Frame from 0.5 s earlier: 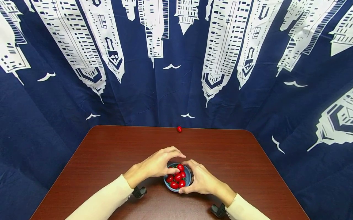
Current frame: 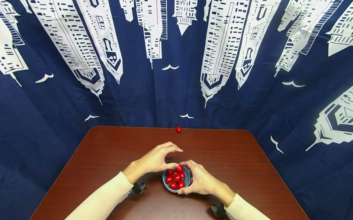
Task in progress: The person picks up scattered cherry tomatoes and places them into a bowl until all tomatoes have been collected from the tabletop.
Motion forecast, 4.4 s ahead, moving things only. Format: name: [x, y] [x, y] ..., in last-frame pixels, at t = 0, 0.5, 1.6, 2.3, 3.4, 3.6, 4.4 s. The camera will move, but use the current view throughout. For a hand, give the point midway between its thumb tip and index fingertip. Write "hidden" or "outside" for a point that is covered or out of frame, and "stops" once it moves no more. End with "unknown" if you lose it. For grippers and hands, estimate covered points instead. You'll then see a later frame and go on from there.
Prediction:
red cherry tomato: [178, 130] [178, 130] [180, 129] [177, 135] [176, 138] [175, 137] [176, 140]
left hand: [184, 159] [182, 146] [185, 134] [183, 137] [180, 138] [180, 138] [181, 141]

